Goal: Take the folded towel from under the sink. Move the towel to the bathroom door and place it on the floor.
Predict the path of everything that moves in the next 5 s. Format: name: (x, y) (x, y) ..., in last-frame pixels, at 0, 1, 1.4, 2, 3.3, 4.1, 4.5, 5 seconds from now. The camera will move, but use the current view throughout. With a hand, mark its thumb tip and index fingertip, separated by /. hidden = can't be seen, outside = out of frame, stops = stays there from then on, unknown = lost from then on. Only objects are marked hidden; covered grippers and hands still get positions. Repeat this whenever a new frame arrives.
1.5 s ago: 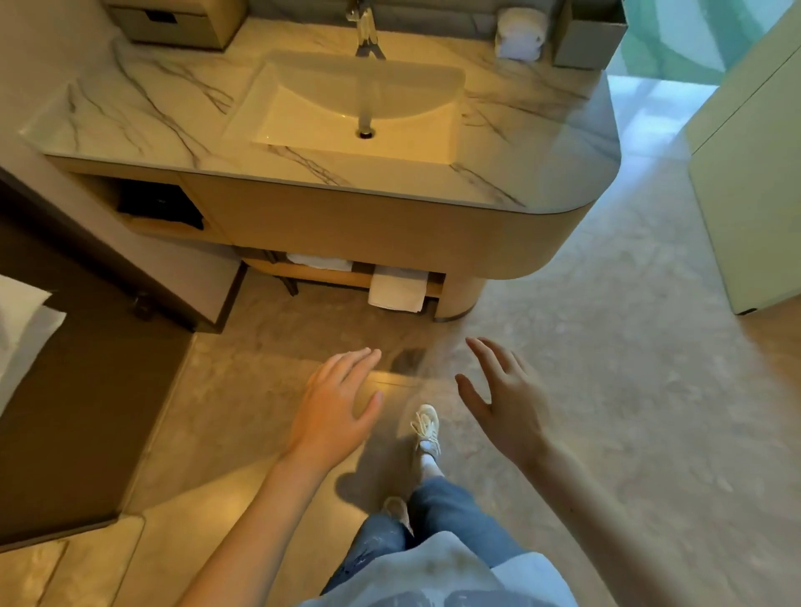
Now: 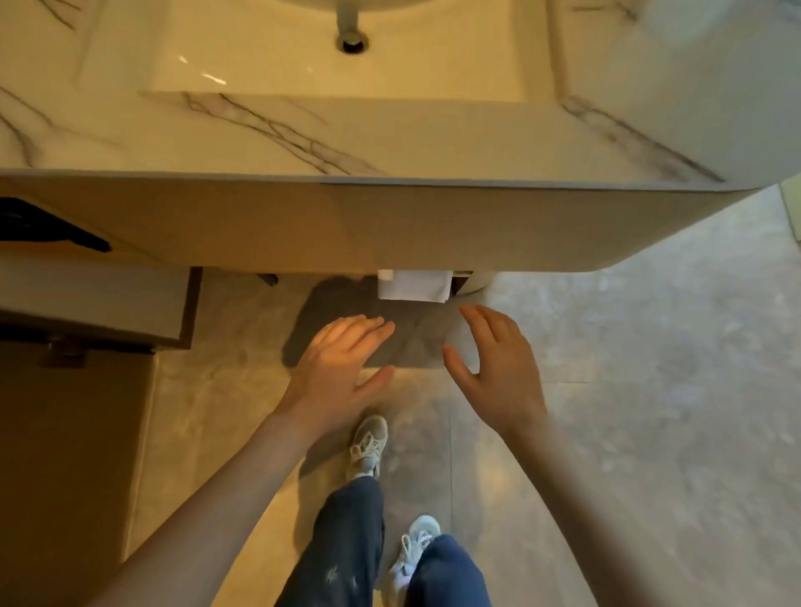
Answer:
white towel: (414, 284) (414, 284) (413, 271) (415, 297) (497, 457) hidden outside hidden
left hand: (391, 364)/(387, 325) (393, 310)/(390, 290) (396, 280)/(388, 260) (400, 315)/(390, 291) (456, 473)/(434, 391) unknown
right hand: (447, 342)/(462, 309) (430, 313)/(438, 292) (431, 286)/(440, 266) (432, 310)/(441, 292) (530, 504)/(565, 417) unknown

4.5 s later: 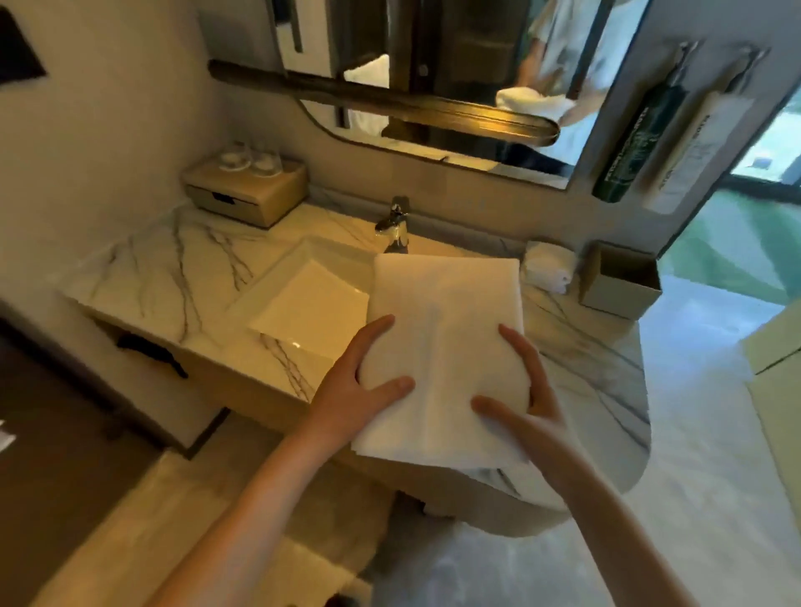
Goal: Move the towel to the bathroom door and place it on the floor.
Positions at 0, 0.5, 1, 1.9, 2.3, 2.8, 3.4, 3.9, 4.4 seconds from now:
white towel: (444, 358) (304, 522) hidden hidden hidden hidden hidden hidden hidden
left hand: (413, 375)/(392, 315) (278, 588)/(182, 538) unknown
right hand: (473, 402)/(503, 334) (366, 520)/(349, 415) outside unknown

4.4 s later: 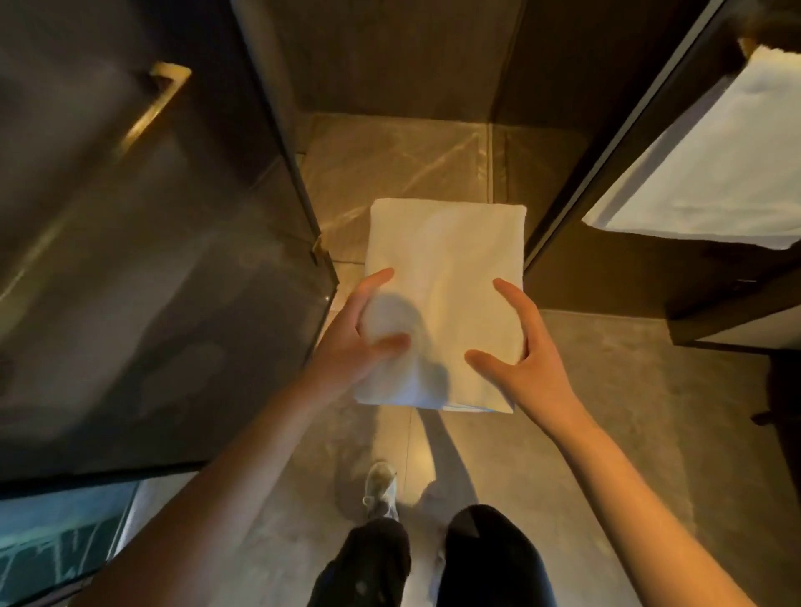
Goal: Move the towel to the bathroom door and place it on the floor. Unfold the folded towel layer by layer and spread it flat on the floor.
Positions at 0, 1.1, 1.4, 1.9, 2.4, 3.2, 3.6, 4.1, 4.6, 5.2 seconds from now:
white towel: (443, 303) (428, 366) (427, 366) (431, 360) (451, 365) (453, 365) (453, 365) (454, 365) (446, 366) (435, 367)
left hand: (409, 338)/(393, 273) (418, 374)/(410, 351) (426, 367)/(424, 350) (429, 363)/(427, 346) (452, 368)/(450, 350) (451, 368)/(449, 351) (451, 368)/(450, 351) (451, 368)/(451, 349) (461, 346)/(470, 339) (419, 348)/(430, 332)
right hand: (470, 351)/(496, 283) (443, 373)/(450, 355) (434, 361)/(438, 347) (437, 357)/(442, 342) (459, 361)/(463, 347) (470, 369)/(475, 362) (471, 371)/(478, 361) (471, 377)/(469, 361) (454, 375)/(446, 359) (425, 378)/(413, 363)

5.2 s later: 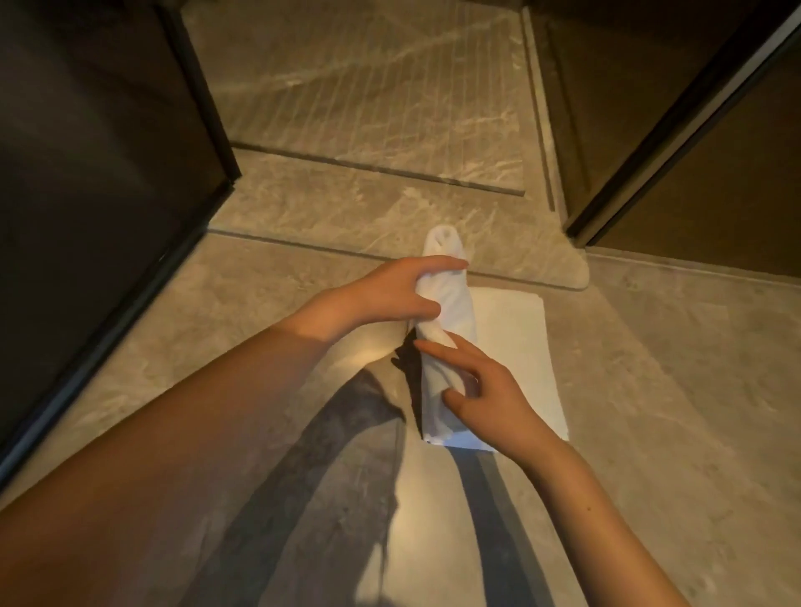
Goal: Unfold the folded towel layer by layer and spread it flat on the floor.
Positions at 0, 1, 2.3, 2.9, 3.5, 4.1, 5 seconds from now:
white towel: (478, 357) (416, 362) (461, 407) (515, 422) (518, 421) (530, 428) (530, 434)
left hand: (429, 305)/(464, 261) (382, 339)/(386, 304) (431, 390)/(450, 358) (499, 458)/(492, 399) (515, 427)/(513, 380) (526, 426)/(527, 376) (540, 467)/(533, 415)
right hand: (447, 392)/(415, 342) (409, 339)/(422, 307) (457, 407)/(487, 377) (530, 433)/(532, 386) (575, 436)/(569, 387) (540, 419)/(534, 377) (573, 473)/(578, 427)

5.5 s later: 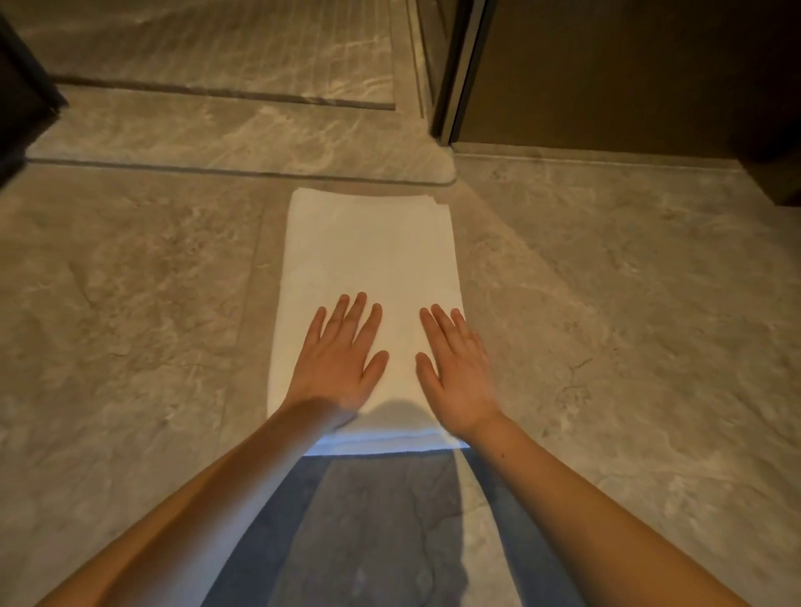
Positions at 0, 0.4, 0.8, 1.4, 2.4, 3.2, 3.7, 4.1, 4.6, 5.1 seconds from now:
white towel: (369, 313) (376, 318) (377, 318) (378, 322) (374, 320) (374, 319) (372, 324) (346, 336) (348, 341) (360, 338)
left hand: (383, 346)/(375, 300) (457, 441)/(455, 370) (457, 421)/(462, 375) (430, 370)/(432, 356) (454, 408)/(468, 360) (435, 389)/(460, 376) (411, 392)/(426, 345) (311, 376)/(317, 315) (304, 396)/(312, 340) (343, 409)/(360, 356)
right hand: (422, 351)/(427, 309) (475, 350)/(472, 314) (490, 369)/(485, 333) (500, 329)/(499, 305) (456, 327)/(426, 301) (463, 324)/(428, 304) (435, 301)/(409, 269) (373, 248)/(354, 205) (377, 268)/(374, 226) (421, 300)/(397, 261)

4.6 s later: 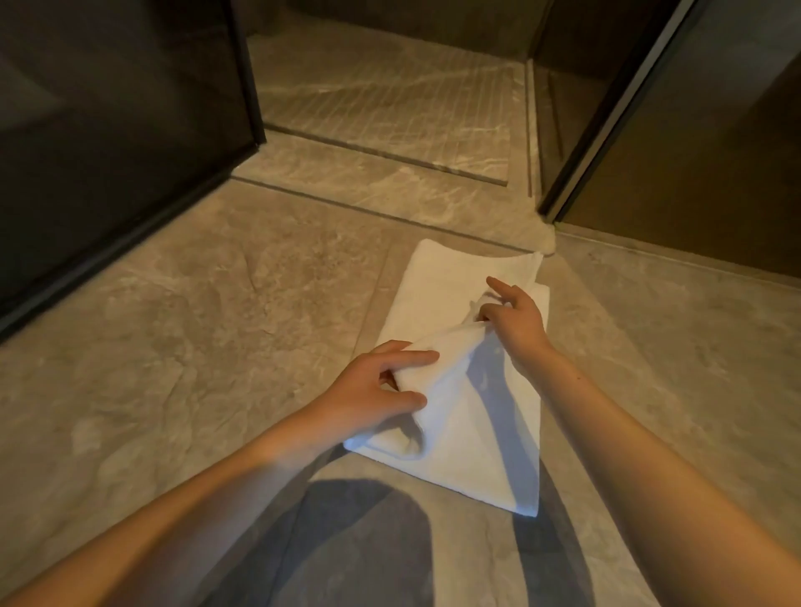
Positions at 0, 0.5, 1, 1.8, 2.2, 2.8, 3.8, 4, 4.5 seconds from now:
white towel: (456, 365) (465, 366) (453, 364) (383, 354) (387, 350) (379, 356) (407, 362) (405, 360) (411, 358)
left hand: (424, 398)/(437, 354) (451, 418)/(472, 378) (404, 393)/(417, 348) (186, 388)/(192, 349) (191, 392)/(191, 359) (291, 354)/(292, 319) (352, 312)/(359, 281) (351, 310)/(355, 279) (330, 275)/(328, 250)
right hand: (486, 312)/(488, 277) (518, 348)/(501, 310) (470, 314)/(455, 270) (250, 307)/(256, 269) (243, 303)/(242, 276) (328, 341)/(342, 307) (387, 349)/(399, 315) stops

